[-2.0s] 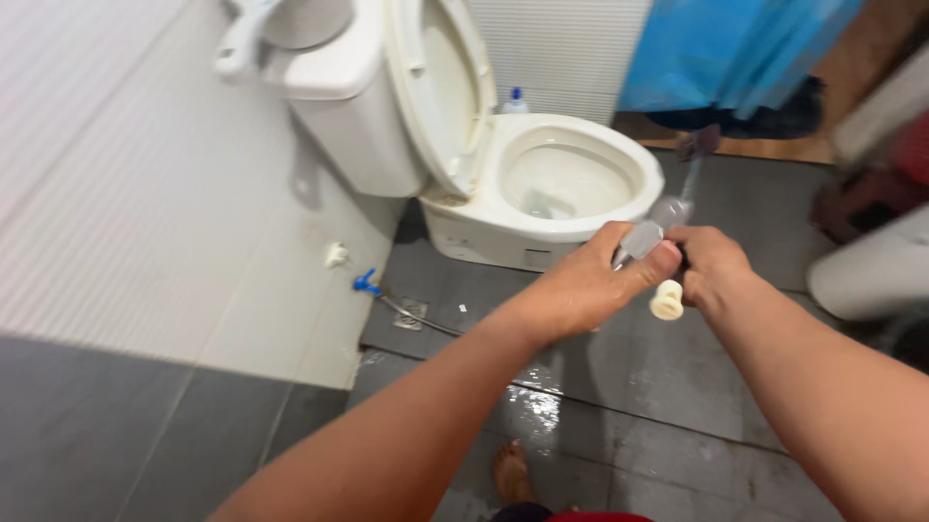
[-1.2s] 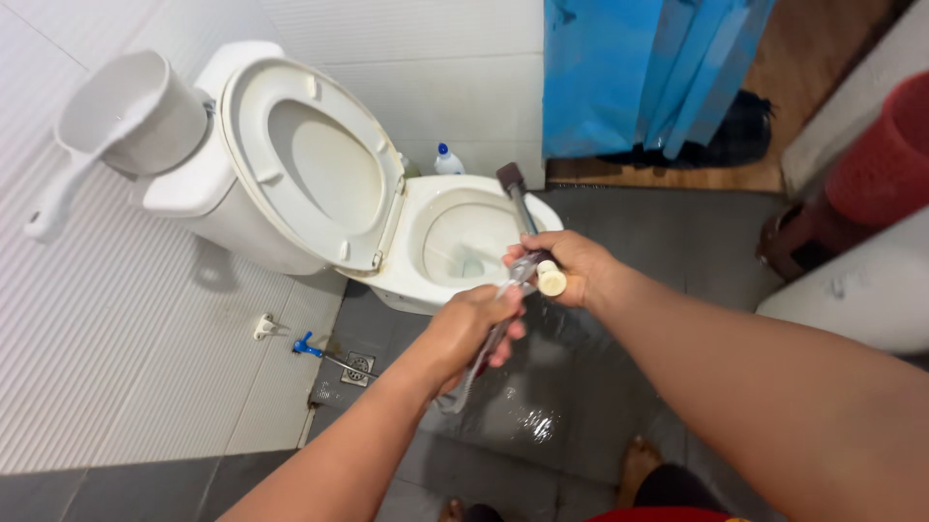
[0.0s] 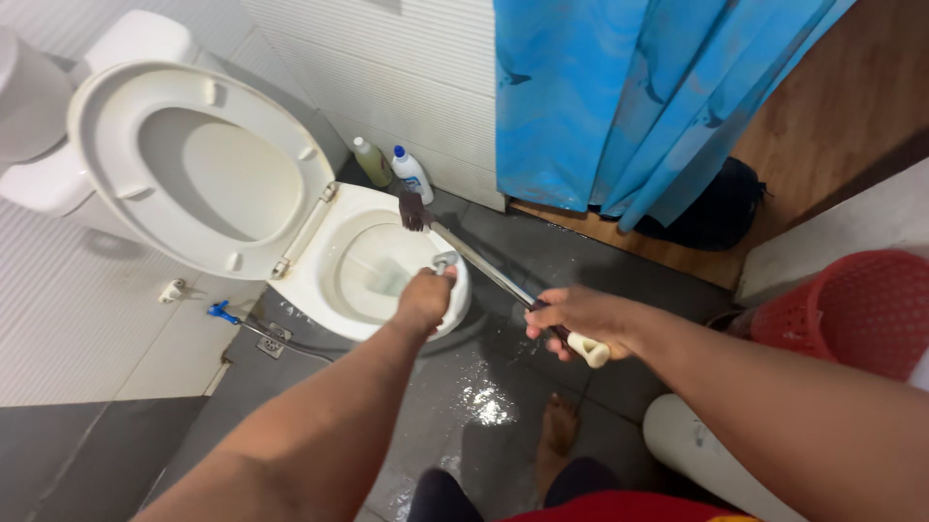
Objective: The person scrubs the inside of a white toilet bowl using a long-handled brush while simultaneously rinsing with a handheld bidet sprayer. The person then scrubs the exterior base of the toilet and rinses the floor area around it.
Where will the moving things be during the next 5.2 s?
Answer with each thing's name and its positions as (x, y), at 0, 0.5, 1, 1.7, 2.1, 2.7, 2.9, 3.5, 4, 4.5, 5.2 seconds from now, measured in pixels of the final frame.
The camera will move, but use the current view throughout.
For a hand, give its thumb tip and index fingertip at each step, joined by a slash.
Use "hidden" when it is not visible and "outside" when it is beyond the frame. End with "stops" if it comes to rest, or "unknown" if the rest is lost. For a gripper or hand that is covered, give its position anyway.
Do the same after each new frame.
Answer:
long-handled scrub brush: (499, 280) (515, 218) (459, 153) (436, 131) (474, 123) (502, 149) (508, 169) (464, 208) (453, 208) (452, 210) (495, 224)
chrome bidet sprayer with hose: (441, 267) (431, 191) (419, 146) (408, 157) (437, 158) (456, 145) (450, 152) (431, 182) (436, 190) (429, 199) (433, 205)
left hand: (455, 268)/(444, 280) (441, 191)/(434, 218) (423, 149)/(420, 165) (414, 151)/(414, 182) (444, 152)/(442, 176) (462, 142)/(456, 166) (456, 150)/(454, 169) (435, 182)/(434, 201) (440, 189)/(439, 210) (432, 199)/(433, 215) (434, 203)/(431, 224)
right hand: (531, 320)/(533, 323) (556, 240)/(557, 255) (479, 162)/(489, 174) (464, 131)/(472, 143) (511, 126)/(518, 139) (522, 151)/(530, 164) (533, 172)/(540, 184) (473, 211)/(489, 218) (466, 213)/(479, 216) (464, 213)/(476, 223) (517, 230)/(523, 240)

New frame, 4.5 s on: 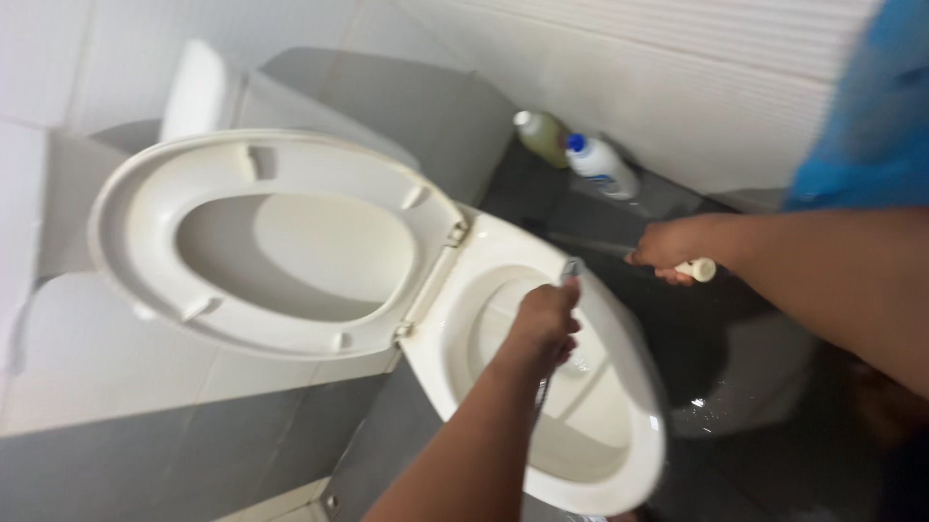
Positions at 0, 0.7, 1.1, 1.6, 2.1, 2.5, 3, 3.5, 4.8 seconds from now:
long-handled scrub brush: (610, 249) (720, 368) (781, 513) outside outside outside outside outside outside
chrome bidet sprayer with hose: (568, 277) (576, 371) (646, 449) outside outside outside outside outside outside
left hand: (573, 284)/(575, 308) (579, 378)/(574, 404) (648, 473)/(638, 469) outside outside outside outside outside outside
right hand: (634, 260)/(658, 276) (784, 406)/(794, 419) outside outside outside outside outside outside outside

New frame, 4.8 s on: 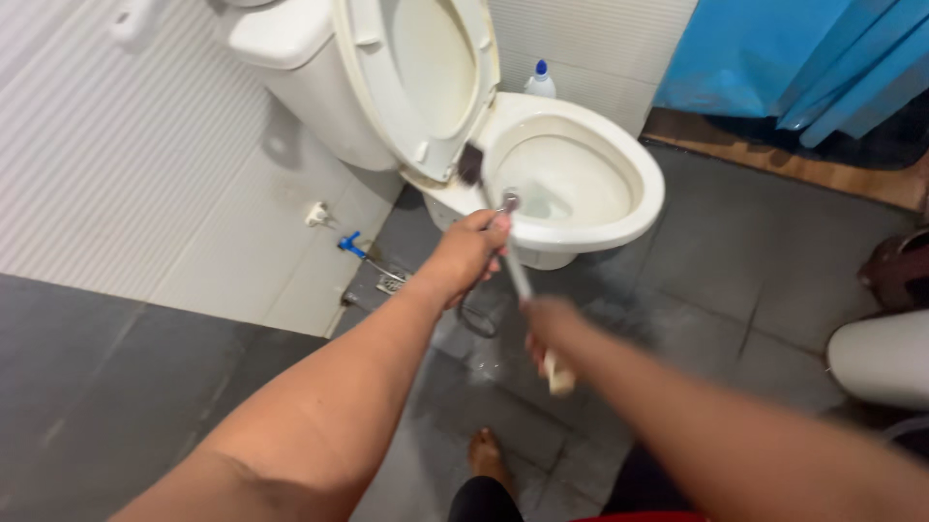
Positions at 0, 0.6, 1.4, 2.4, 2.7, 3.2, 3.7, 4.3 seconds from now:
long-handled scrub brush: (512, 265) (592, 359) (581, 272) (559, 195) (578, 113) (569, 114) (560, 143) (594, 115)
chrome bidet sprayer with hose: (502, 210) (486, 272) (518, 227) (540, 102) (566, 78) (555, 66) (562, 79) (504, 88)
left hand: (509, 217)/(514, 224) (489, 285)/(490, 298) (523, 236)/(521, 251) (545, 105)/(538, 132) (568, 80)/(562, 107) (557, 73)/(553, 97) (569, 79)/(566, 105) (507, 94)/(508, 118)
right hand: (524, 298)/(523, 324) (618, 417)/(611, 426) (601, 297)/(603, 312) (572, 226)/(591, 225) (568, 134)/(587, 132) (559, 138)/(577, 139) (562, 170)/(580, 170) (624, 120)/(633, 124)

